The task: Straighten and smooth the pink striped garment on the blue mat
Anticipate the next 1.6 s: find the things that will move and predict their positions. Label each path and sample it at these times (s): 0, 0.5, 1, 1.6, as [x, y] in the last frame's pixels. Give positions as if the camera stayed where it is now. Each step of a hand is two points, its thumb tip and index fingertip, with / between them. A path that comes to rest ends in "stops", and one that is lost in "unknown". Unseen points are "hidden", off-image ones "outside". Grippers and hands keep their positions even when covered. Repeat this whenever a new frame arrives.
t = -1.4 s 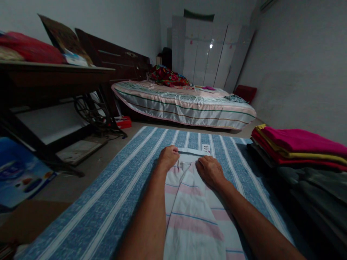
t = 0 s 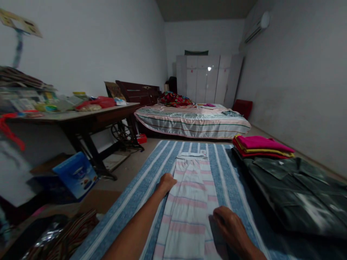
pink striped garment: [190, 190] [191, 193] [191, 180] [192, 183]
right hand: [217, 216]/[215, 222] [213, 185]/[209, 186] [203, 163]/[202, 164] [204, 164]/[203, 165]

